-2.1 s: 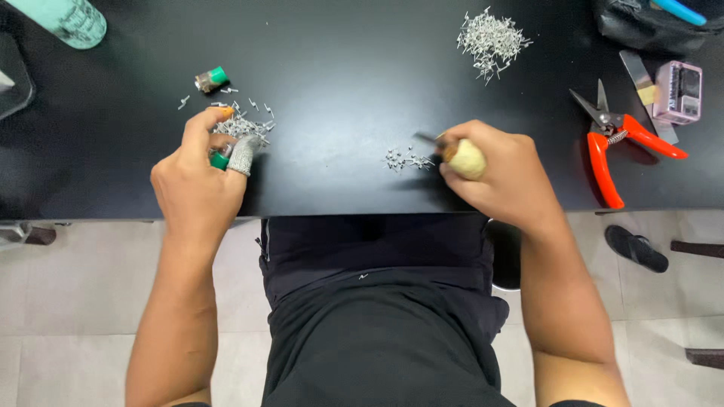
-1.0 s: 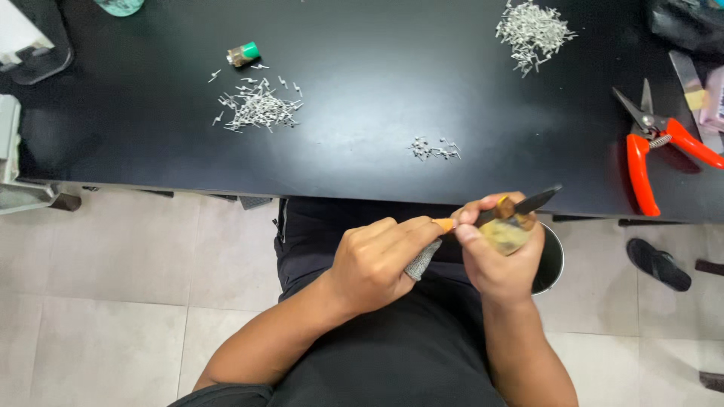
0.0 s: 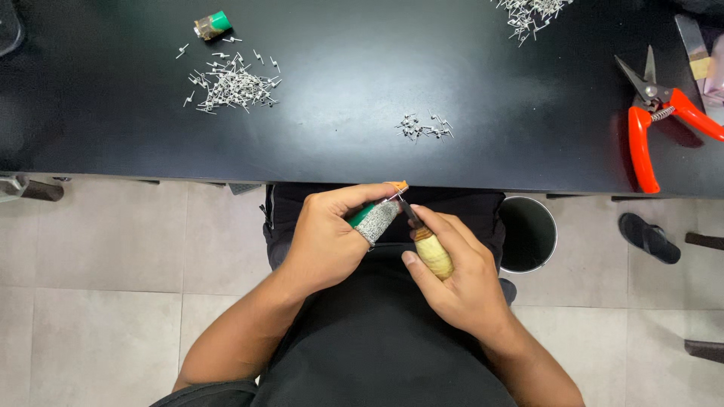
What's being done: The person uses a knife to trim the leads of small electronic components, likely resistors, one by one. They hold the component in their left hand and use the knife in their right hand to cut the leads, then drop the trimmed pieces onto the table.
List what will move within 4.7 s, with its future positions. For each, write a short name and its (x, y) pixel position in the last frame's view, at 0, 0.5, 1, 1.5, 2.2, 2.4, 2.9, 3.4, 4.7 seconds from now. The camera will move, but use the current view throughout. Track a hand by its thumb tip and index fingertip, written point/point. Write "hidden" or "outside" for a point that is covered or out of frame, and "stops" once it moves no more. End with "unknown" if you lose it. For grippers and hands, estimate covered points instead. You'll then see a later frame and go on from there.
knife with pale yellow wrapped handle: (423, 236) (426, 231) (420, 232) (414, 230) (420, 243) (424, 242) (420, 237) (426, 238) (449, 278)
green-handled holding tool: (362, 216) (363, 215) (362, 209) (345, 209) (351, 219) (350, 211) (356, 218) hidden hidden
small silver component with leads: (399, 193) (396, 180) (396, 187) (385, 191) (394, 201) (386, 190) (393, 198) (393, 195) (379, 292)
left hand: (392, 212)/(403, 187) (377, 190)/(392, 175) (380, 199)/(394, 182) (351, 214)/(389, 206) (392, 214)/(399, 211) (374, 210)/(390, 193) (382, 216)/(396, 198) (358, 209)/(388, 198) (368, 303)/(362, 292)
right hand: (409, 253)/(413, 208) (410, 246)/(415, 201) (406, 250)/(411, 204) (406, 247)/(404, 204) (409, 259)/(409, 215) (412, 262)/(410, 215) (407, 258)/(407, 211) (413, 259)/(411, 212) (451, 269)/(434, 274)

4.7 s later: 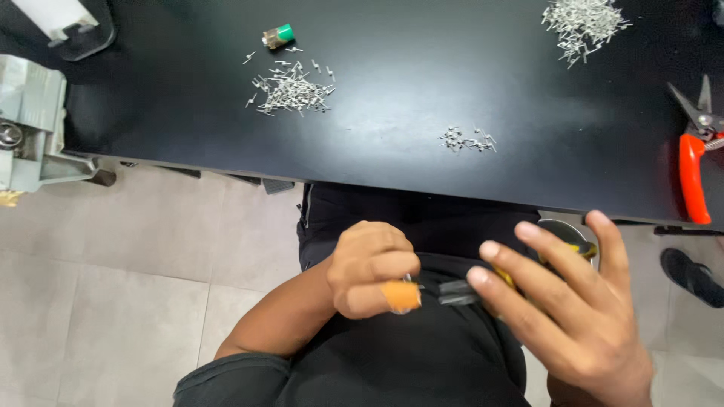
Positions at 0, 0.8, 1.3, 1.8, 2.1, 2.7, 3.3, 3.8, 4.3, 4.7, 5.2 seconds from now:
knife with pale yellow wrapped handle: (489, 283) (464, 267) (502, 111) (603, 99) (544, 203) (512, 228) (464, 247) (466, 246) (460, 254) stops
green-handled holding tool: hidden hidden (286, 106) (398, 213) (404, 221) (418, 239) (405, 223) (402, 223) (399, 224) (397, 224) (399, 216)
small silver component with leads: hidden hidden hidden hidden hidden (463, 227) (444, 206) (449, 196) (438, 210) (445, 209) (439, 203)
left hand: (409, 297)/(402, 287) (401, 280)/(389, 288) (298, 93)/(292, 72) (428, 209)/(437, 188) (454, 227)/(482, 222) (454, 237)/(472, 218) (439, 223)/(446, 200) (415, 197)/(437, 191) (418, 220)/(436, 208) (437, 220)/(447, 225) (426, 216)/(442, 207)
right hand: (491, 274)/(475, 277) (491, 273)/(470, 250) (487, 137)/(496, 100) (517, 134)/(563, 91) (482, 220)/(508, 188) (463, 230)/(502, 200) (446, 261)/(454, 217) (451, 262)/(459, 218) (449, 266)/(453, 226) (449, 265)/(457, 224) (448, 272)/(452, 228)

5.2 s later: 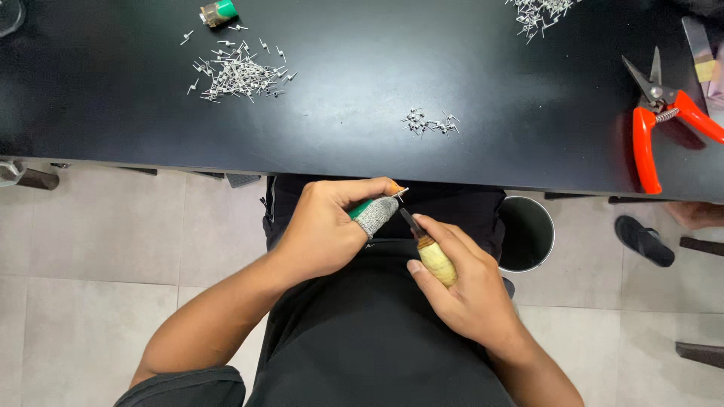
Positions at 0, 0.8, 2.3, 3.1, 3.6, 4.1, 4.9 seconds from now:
knife with pale yellow wrapped handle: (428, 245) (427, 249) (429, 246) (445, 274) (438, 279) (546, 154) (549, 79)
green-handled holding tool: (361, 209) (364, 211) (377, 241) hidden hidden (309, 169) (366, 193)
small silver component with leads: (402, 193) (404, 198) (394, 207) (385, 291) (385, 305) hidden hidden
left hand: (389, 208)/(405, 198) (377, 215)/(407, 200) (390, 203)/(394, 211) (376, 296)/(369, 288) (376, 304)/(367, 298) (326, 148)/(325, 122) (393, 195)/(405, 167)
right hand: (414, 263)/(417, 217) (414, 266)/(416, 220) (416, 261)/(415, 218) (450, 266)/(433, 269) (433, 277)/(413, 277) (494, 163)/(546, 110) (476, 116)/(510, 71)

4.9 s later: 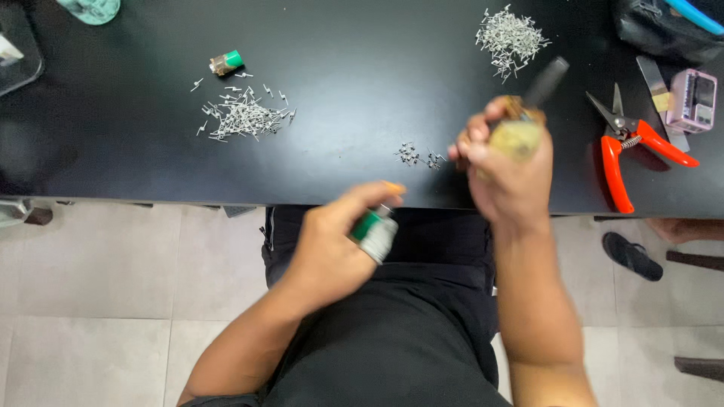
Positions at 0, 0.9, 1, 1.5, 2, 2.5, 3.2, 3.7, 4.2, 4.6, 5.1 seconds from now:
knife with pale yellow wrapped handle: (524, 119) (487, 230) (485, 234) (433, 255) (430, 257) (430, 260) (427, 260) (429, 262) (434, 262) (433, 264) (423, 261)
green-handled holding tool: (368, 224) (394, 256) (393, 258) (366, 235) (371, 237) (361, 236) (365, 237) (368, 239) (370, 244) (372, 248) hidden
small silver component with leads: hidden (434, 244) (434, 248) (402, 214) (408, 218) (404, 220) (405, 219) (407, 223) (407, 217) (401, 228) (395, 222)
left hand: (392, 224)/(402, 199) (416, 254)/(431, 235) (419, 259)/(432, 239) (399, 233)/(402, 212) (404, 238)/(408, 217) (394, 233)/(404, 219) (400, 232)/(410, 226) (396, 238)/(411, 228) (391, 231)/(398, 221) (386, 242)/(386, 220) (393, 228)/(390, 224)
right hand: (463, 152)/(490, 112) (434, 244)/(456, 223) (432, 248)/(453, 225) (416, 271)/(424, 226) (415, 271)/(418, 229) (416, 267)/(416, 228) (413, 272)/(415, 233) (416, 276)/(416, 235) (420, 279)/(419, 235) (421, 280)/(419, 236) (417, 271)/(415, 231)

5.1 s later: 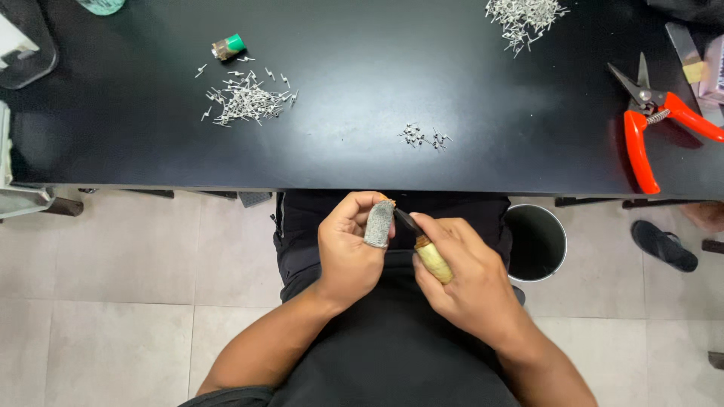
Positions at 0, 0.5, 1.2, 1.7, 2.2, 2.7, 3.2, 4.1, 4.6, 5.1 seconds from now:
knife with pale yellow wrapped handle: (425, 245) (451, 257) (445, 277) (537, 151) (452, 118) (501, 196) (483, 222) (431, 241) stops
green-handled holding tool: hidden hidden hidden (292, 174) (271, 148) (339, 196) (404, 243) (371, 220) hidden hidden
small silver component with leads: (394, 205) (394, 271) (391, 299) (306, 144) (249, 41) stops
small silver component with leads: hidden hidden hidden hidden hidden (444, 215) (430, 235) (407, 199) (407, 194) (404, 191)
left hand: (394, 212)/(391, 208) (385, 287)/(384, 271) (379, 291)/(380, 294) (301, 153)/(302, 128) (295, 131)/(288, 104) (411, 223)/(437, 215) (413, 242)/(434, 228) (401, 218)/(408, 194) (381, 208)/(402, 192) (381, 191)/(395, 185)
right hand: (419, 256)/(416, 214) (451, 265)/(437, 249) (439, 276)/(424, 272) (476, 177)/(536, 95) (448, 139)/(449, 116) (448, 218)/(469, 189) (426, 236)/(447, 216) (417, 256)/(420, 212) stops

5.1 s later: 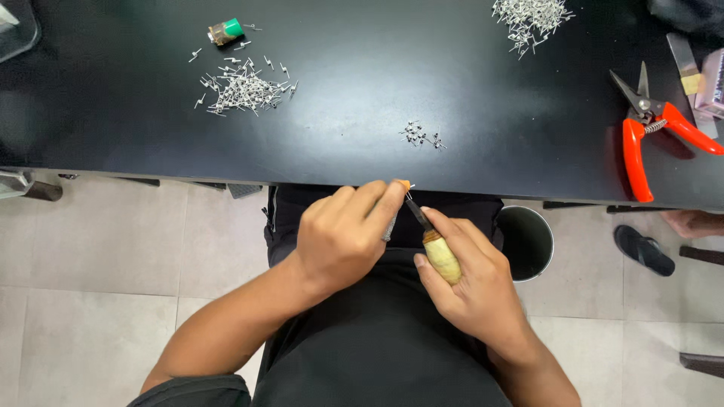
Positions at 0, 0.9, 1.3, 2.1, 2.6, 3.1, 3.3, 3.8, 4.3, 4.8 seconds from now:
knife with pale yellow wrapped handle: (434, 240) (432, 241) (432, 241) (434, 244) (429, 248) (432, 243) (447, 265) (438, 286) (519, 187) (435, 130)
green-handled holding tool: hidden (367, 213) (371, 216) (375, 232) (378, 242) hidden hidden hidden (308, 193) (260, 126)
small silver component with leads: (409, 190) (408, 197) (410, 200) (406, 200) (396, 210) (388, 220) (386, 281) (383, 309) hidden hidden
left hand: (386, 189)/(400, 183) (400, 209)/(413, 203) (393, 218)/(414, 207) (369, 215)/(396, 204) (390, 211)/(396, 209) (377, 237)/(381, 221) (378, 295)/(375, 279) (375, 307)/(372, 302) (325, 175)/(312, 160) (283, 104)/(273, 82)
right hand: (422, 256)/(426, 211) (418, 259)/(421, 213) (417, 259)/(420, 212) (420, 262)/(421, 215) (417, 263)/(414, 220) (432, 249)/(422, 221) (443, 265)/(435, 257) (440, 285)/(415, 285) (489, 185)/(514, 144) (437, 151)/(439, 126)

